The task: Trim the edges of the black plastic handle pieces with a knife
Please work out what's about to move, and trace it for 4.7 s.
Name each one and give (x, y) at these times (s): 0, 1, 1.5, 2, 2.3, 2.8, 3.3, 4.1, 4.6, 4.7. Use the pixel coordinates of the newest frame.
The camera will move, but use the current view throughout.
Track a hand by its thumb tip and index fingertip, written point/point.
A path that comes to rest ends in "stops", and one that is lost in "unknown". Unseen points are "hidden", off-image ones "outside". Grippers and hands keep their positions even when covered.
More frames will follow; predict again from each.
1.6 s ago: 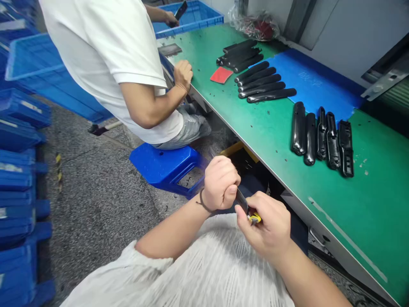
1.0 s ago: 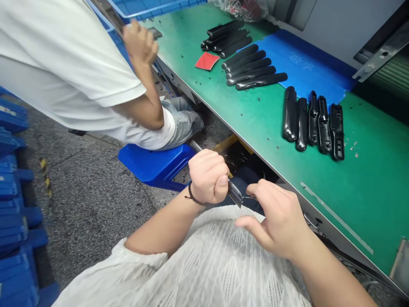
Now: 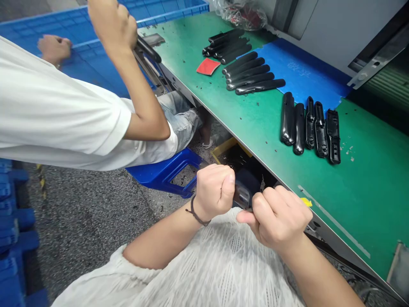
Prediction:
yellow utility knife: (281, 203) (291, 189) (274, 180) (290, 188) (271, 196) (276, 192) (295, 190) (267, 219) (278, 209) (280, 208)
black plastic handle piece: (229, 191) (237, 186) (232, 181) (234, 183) (230, 179) (220, 179) (227, 182) (222, 186) stops
left hand: (232, 175)/(227, 192) (247, 168)/(235, 190) (242, 161)/(234, 184) (242, 166)/(233, 187) (237, 164)/(232, 184) (239, 169)/(230, 186) (243, 168)/(234, 187) (235, 180)/(223, 188) (244, 173)/(228, 188) (244, 173)/(229, 187)
right hand: (237, 218)/(260, 214) (247, 192)/(272, 197) (264, 181)/(265, 177) (246, 192)/(270, 199) (263, 193)/(263, 196) (257, 198)/(268, 185) (253, 196)/(274, 202) (227, 243)/(249, 225) (226, 236)/(254, 223) (226, 234)/(255, 226)

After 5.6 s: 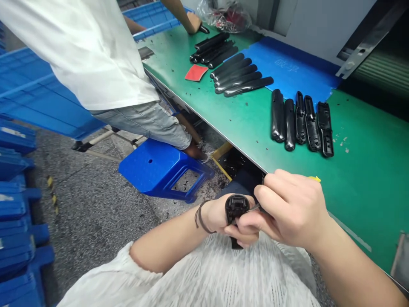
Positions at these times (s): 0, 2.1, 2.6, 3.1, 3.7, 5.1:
yellow utility knife: (286, 194) outside outside outside (259, 224) (242, 182)
black plastic handle piece: hidden hidden hidden (344, 231) (212, 218) (209, 171)
right hand: (241, 214)/(269, 209) outside outside unknown

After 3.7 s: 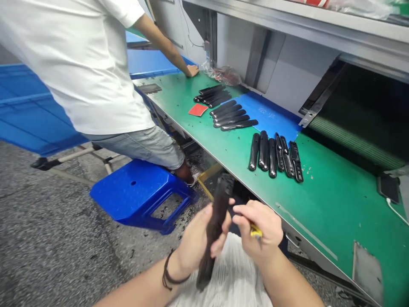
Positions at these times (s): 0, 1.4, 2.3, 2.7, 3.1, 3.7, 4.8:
yellow utility knife: (254, 230) (239, 200) (272, 183) (261, 194) (255, 205) (252, 216) (232, 204)
black plastic handle piece: (215, 232) (214, 192) (228, 214) (229, 210) (229, 204) (227, 203) (197, 190)
left hand: (212, 199)/(229, 205) (208, 184)/(221, 176) (231, 193)/(235, 203) (233, 187)/(238, 195) (230, 181)/(236, 191) (228, 178)/(233, 187) (189, 176)/(195, 179)
right hand: (235, 211)/(231, 206) (223, 198)/(224, 206) (235, 196)/(257, 190) (231, 204)/(249, 201) (223, 221)/(242, 215) (218, 239)/(238, 228) (229, 213)/(225, 190)

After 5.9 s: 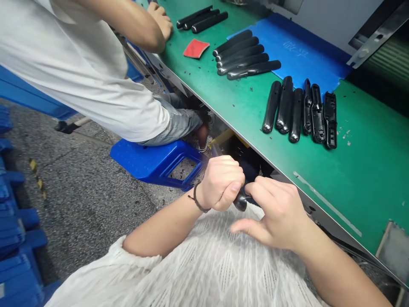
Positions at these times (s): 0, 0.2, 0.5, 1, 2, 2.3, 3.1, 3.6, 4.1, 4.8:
yellow utility knife: (268, 199) (271, 197) (280, 192) (285, 191) (294, 175) (288, 174) (282, 185) (272, 192) (260, 196) (256, 196)
black plastic handle piece: (228, 180) (228, 180) (231, 182) (245, 185) (240, 201) (240, 202) (240, 193) (243, 184) (232, 165) (217, 157)
left hand: (241, 184)/(234, 193) (241, 183)/(235, 194) (240, 178)/(237, 192) (247, 172)/(247, 191) (249, 165)/(247, 189) (248, 168)/(245, 193) (249, 154)/(245, 180) (242, 141)/(243, 170) (226, 117)/(232, 147) (198, 124)/(209, 136)
right hand: (232, 217)/(251, 202) (233, 209)/(257, 207) (235, 205)/(259, 204) (247, 188)/(259, 191) (249, 184)/(270, 184) (253, 187)/(266, 180) (239, 194)/(259, 192) (236, 198)/(254, 199) (216, 224)/(244, 207) (223, 202)/(241, 204)

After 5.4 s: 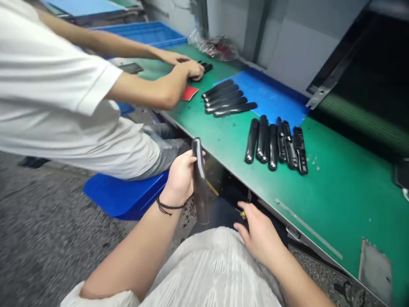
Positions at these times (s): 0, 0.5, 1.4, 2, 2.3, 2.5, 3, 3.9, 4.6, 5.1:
yellow utility knife: (243, 215) (335, 232) hidden hidden (337, 240) (286, 241) (213, 249) (233, 185) (287, 173) (281, 187)
black plastic handle piece: (200, 181) (270, 136) (275, 133) stops
black plastic handle piece: hidden hidden hidden outside (296, 206) (247, 223) (166, 204) (181, 198) (221, 218) (226, 219)
left hand: (199, 155)/(204, 152) (279, 124)/(279, 123) (280, 114)/(276, 118) (375, 196)/outside (309, 208)/(319, 205) (249, 220)/(273, 212) (163, 186)/(186, 178) (181, 186)/(192, 181) (221, 213)/(237, 205) (226, 204)/(240, 199)
right hand: (241, 223)/(239, 205) (335, 235)/(322, 237) unknown

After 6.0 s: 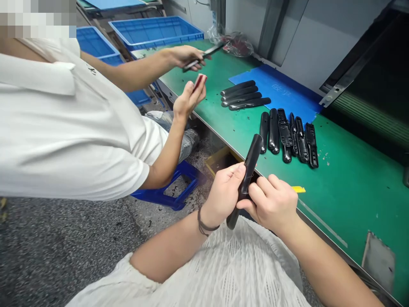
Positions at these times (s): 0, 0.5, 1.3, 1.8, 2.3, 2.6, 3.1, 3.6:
yellow utility knife: (275, 191) (262, 201) (252, 192) (235, 197) (248, 207) (252, 211) (263, 200) (274, 195)
black plastic handle piece: (244, 182) (238, 170) (212, 163) (215, 165) (222, 191) (224, 194) (227, 195) (240, 204)
left hand: (246, 163)/(256, 166) (236, 151)/(248, 155) (204, 150)/(216, 151) (208, 154)/(218, 157) (230, 189)/(229, 200) (230, 190)/(228, 204) (234, 190)/(230, 203) (242, 184)/(244, 201)
right hand: (235, 204)/(256, 200) (225, 223)/(246, 213) (237, 186)/(237, 175) (221, 196)/(223, 184) (236, 209)/(237, 200) (245, 212)/(243, 209) (227, 216)/(249, 214) (245, 193)/(257, 201)

